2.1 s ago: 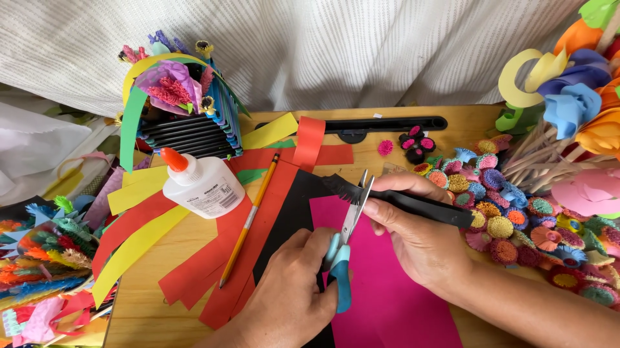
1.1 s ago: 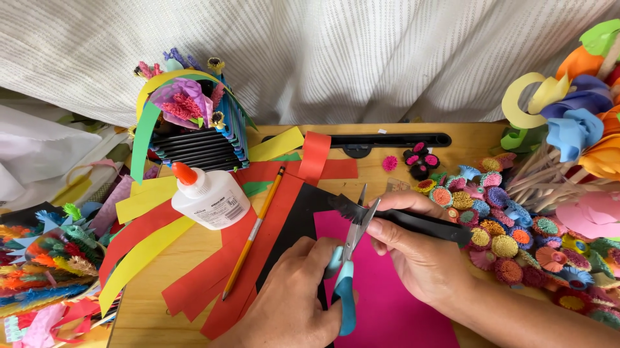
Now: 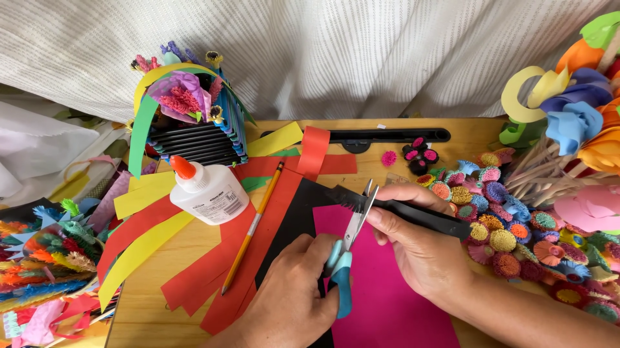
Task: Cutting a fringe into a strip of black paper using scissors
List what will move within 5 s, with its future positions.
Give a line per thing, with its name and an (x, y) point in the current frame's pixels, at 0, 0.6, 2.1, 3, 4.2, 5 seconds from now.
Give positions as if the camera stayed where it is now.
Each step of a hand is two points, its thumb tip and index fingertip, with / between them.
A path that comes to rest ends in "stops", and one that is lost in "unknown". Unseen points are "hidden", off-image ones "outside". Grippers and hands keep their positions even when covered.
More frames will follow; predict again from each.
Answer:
left hand: (332, 292)/(341, 259) (333, 293)/(335, 266) (335, 296)/(341, 266) (341, 299)/(346, 268) (344, 299)/(344, 269) (336, 294)/(343, 263)

